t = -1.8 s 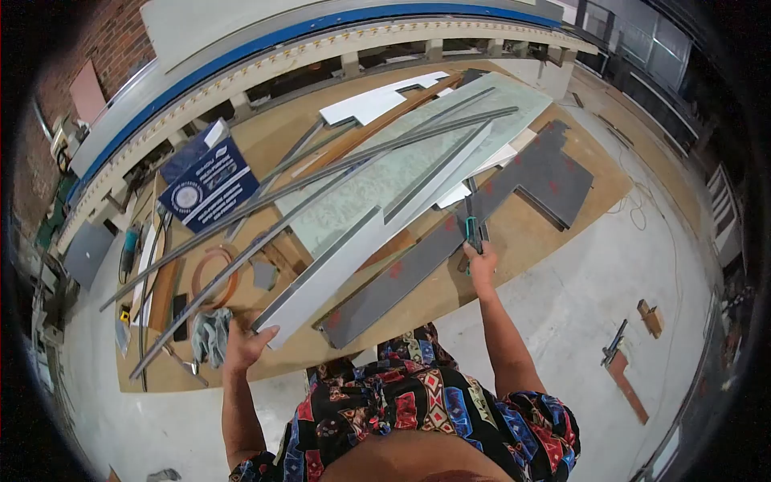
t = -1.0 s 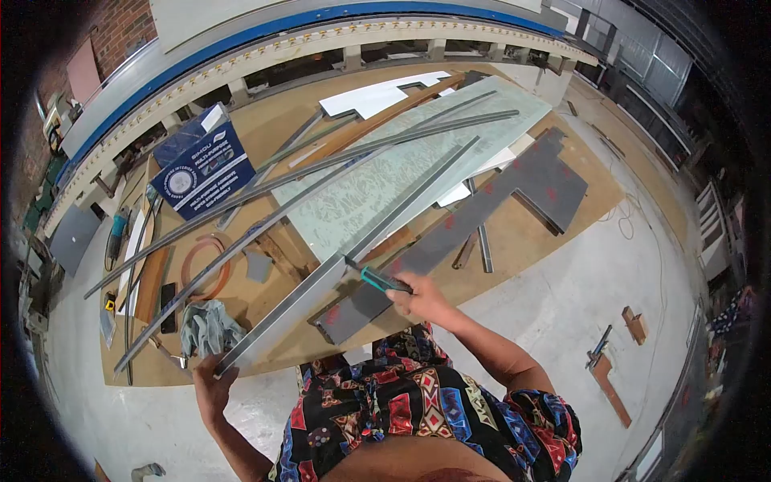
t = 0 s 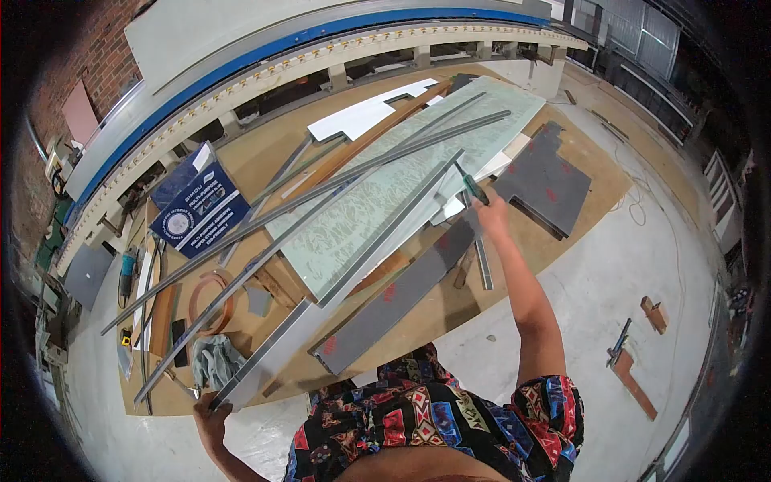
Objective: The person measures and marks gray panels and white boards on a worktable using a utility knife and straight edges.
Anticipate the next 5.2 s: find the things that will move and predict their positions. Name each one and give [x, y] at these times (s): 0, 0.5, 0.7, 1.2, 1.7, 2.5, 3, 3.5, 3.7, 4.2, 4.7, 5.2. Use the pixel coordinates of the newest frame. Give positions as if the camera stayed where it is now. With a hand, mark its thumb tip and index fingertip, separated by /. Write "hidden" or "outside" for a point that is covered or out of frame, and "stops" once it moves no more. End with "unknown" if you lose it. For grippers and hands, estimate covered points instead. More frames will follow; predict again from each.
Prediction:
notched white board with gray edging: [317, 313] [315, 314] [314, 315] [317, 313] [317, 312] [320, 308] [317, 311] [342, 275] [354, 257] [329, 273] [319, 281] [349, 260]
teal and black utility knife: [472, 186] [477, 167] [475, 168] [461, 194] [414, 253] [365, 300] [436, 225] [396, 250] [391, 261] [328, 315] [279, 362] [311, 332]
left hand: [229, 410]/[222, 397] [228, 406]/[221, 395] [228, 407]/[220, 395] [228, 406]/[222, 396] [227, 403]/[220, 392] [228, 405]/[221, 394] [228, 405]/[222, 395] [259, 369]/[252, 359] [270, 352]/[263, 341] [268, 351]/[241, 328] [265, 354]/[228, 329] [278, 348]/[270, 346]
right hand: [475, 200]/[480, 191] [480, 179]/[484, 169] [481, 180]/[485, 168] [467, 207]/[470, 189] [426, 269]/[423, 245] [379, 313]/[377, 296] [444, 238]/[443, 227] [408, 269]/[411, 248] [401, 278]/[401, 253] [346, 334]/[336, 308] [298, 377]/[285, 355] [326, 350]/[320, 328]

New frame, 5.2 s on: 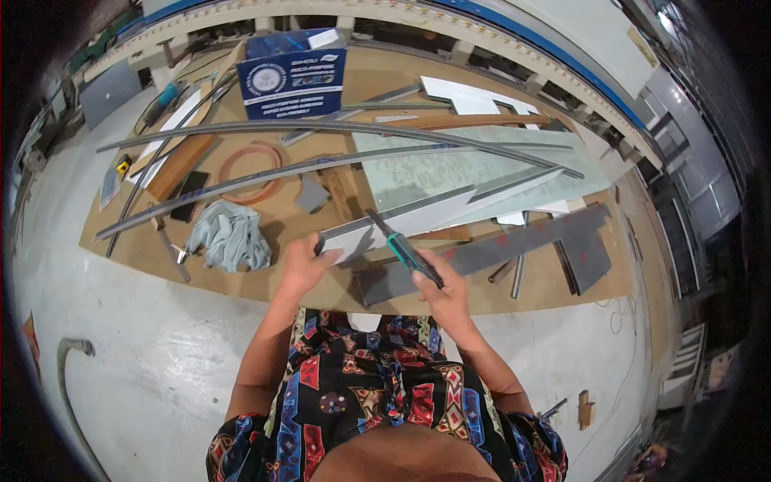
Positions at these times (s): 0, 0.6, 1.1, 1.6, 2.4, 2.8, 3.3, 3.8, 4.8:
teal and black utility knife: [407, 253] [476, 231] [489, 229] [491, 231] [497, 234] [495, 236] [503, 249] [489, 257] [486, 255]
left hand: [337, 253]/[324, 247] [338, 254]/[332, 247] [341, 254]/[337, 245] [339, 253]/[331, 248] [347, 257]/[343, 247] [337, 257]/[330, 248] [352, 256]/[348, 245] [335, 255]/[330, 247] [335, 253]/[331, 248]
right hand: [415, 277]/[417, 253] [483, 253]/[486, 238] [493, 247]/[499, 233] [491, 249]/[500, 230] [494, 255]/[506, 234] [491, 257]/[503, 237] [499, 262]/[496, 258] [488, 267]/[482, 265] [484, 270]/[480, 266]

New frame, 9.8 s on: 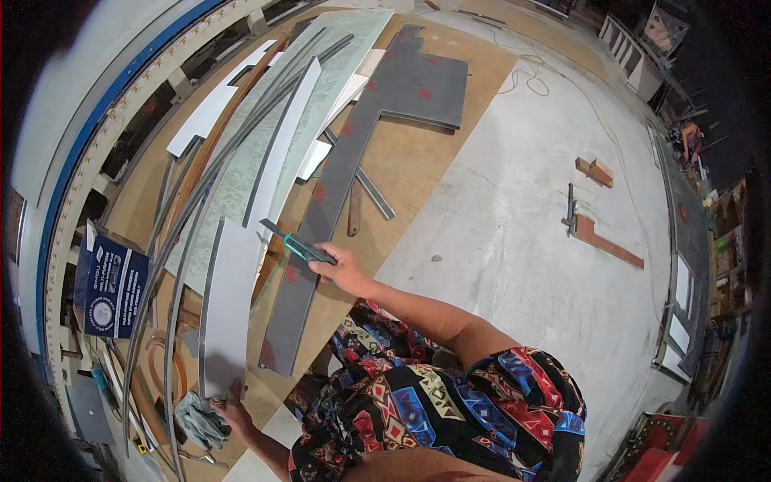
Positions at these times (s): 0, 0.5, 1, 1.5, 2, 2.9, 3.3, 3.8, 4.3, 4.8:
notched white board with gray edging: [246, 241] [246, 241] [246, 242] [246, 242] [251, 246] [243, 351] [248, 364] [256, 376] stops
teal and black utility knife: [300, 248] [300, 248] [299, 249] [298, 250] [297, 252] [253, 319] [247, 354] [275, 184] [286, 134] [284, 172]
left hand: [231, 385]/[214, 378] [235, 385]/[215, 376] [234, 386]/[219, 376] [234, 384]/[217, 378] [236, 393]/[218, 388] outside/[237, 477] outside outside outside outside
right hand: [312, 266]/[311, 255] [311, 266]/[310, 254] [311, 268]/[309, 253] [311, 270]/[310, 255] [309, 272]/[308, 257] [277, 329]/[263, 313] [269, 352]/[253, 341] [283, 181]/[280, 174] [300, 139]/[296, 125] [294, 183]/[295, 177]

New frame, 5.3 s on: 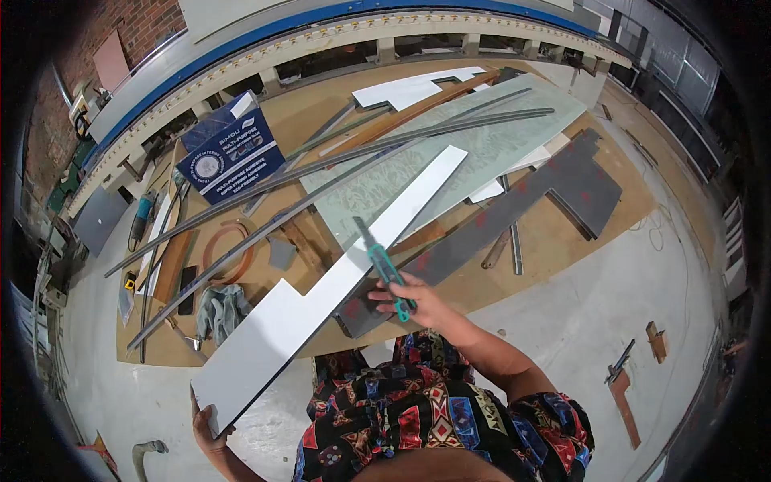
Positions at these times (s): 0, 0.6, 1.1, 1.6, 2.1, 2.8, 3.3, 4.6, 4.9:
notched white board with gray edging: [313, 305] [317, 275] [315, 284] [322, 276] [321, 277] [329, 260] [312, 268] [280, 300] [259, 317]
teal and black utility knife: [385, 268] [354, 267] [334, 303] [416, 208] [465, 161] [453, 162] [370, 243] [247, 345] [238, 301]
left hand: [207, 413]/[197, 392] [183, 398]/[195, 396] [190, 399]/[200, 395] [191, 398]/[204, 398] [188, 397]/[198, 394] [193, 383]/[206, 378] [200, 365]/[215, 359] [196, 365]/[220, 356] [188, 372]/[221, 357]
right hand: [395, 284]/[383, 277] [361, 287]/[360, 281] [350, 317]/[353, 312] [425, 217]/[426, 221] [467, 163]/[470, 169] [457, 179]/[465, 169] [382, 264]/[384, 240] [261, 361]/[253, 337] [254, 319]/[248, 297]

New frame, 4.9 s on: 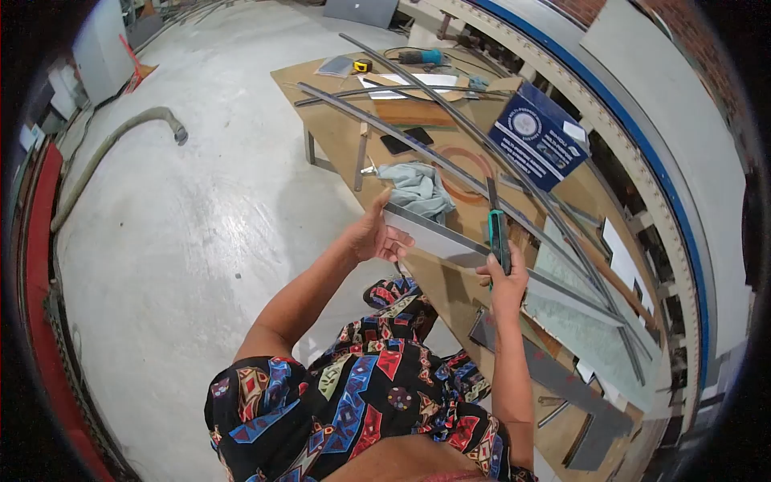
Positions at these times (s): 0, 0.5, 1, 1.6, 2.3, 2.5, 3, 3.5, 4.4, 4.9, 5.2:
notched white board with gray edging: [500, 263] [496, 265] [499, 267] [507, 268] [521, 285] [510, 287] [511, 304] [532, 311] [560, 359] [581, 405] [585, 406]
teal and black utility knife: [498, 233] [487, 237] [497, 235] [500, 234] [504, 250] [498, 262] [489, 297] [543, 321] [590, 364] [587, 403] [591, 404]
left hand: [384, 189]/[413, 222] [386, 194]/[394, 211] [388, 188]/[396, 210] [379, 195]/[383, 212] [385, 203]/[395, 198] [378, 207]/[398, 206] [382, 259]/[396, 254] [373, 247]/[388, 241] [462, 298]/[466, 278] [512, 353]/[520, 333] [509, 380]/[522, 353]
right hand: [492, 257]/[503, 240] [486, 259]/[488, 248] [496, 255]/[496, 246] [499, 254]/[496, 244] [501, 272]/[502, 257] [493, 286]/[499, 275] [482, 320]/[491, 304] [540, 337]/[538, 325] [585, 375]/[583, 367] [585, 409]/[579, 404] [587, 412]/[583, 409]

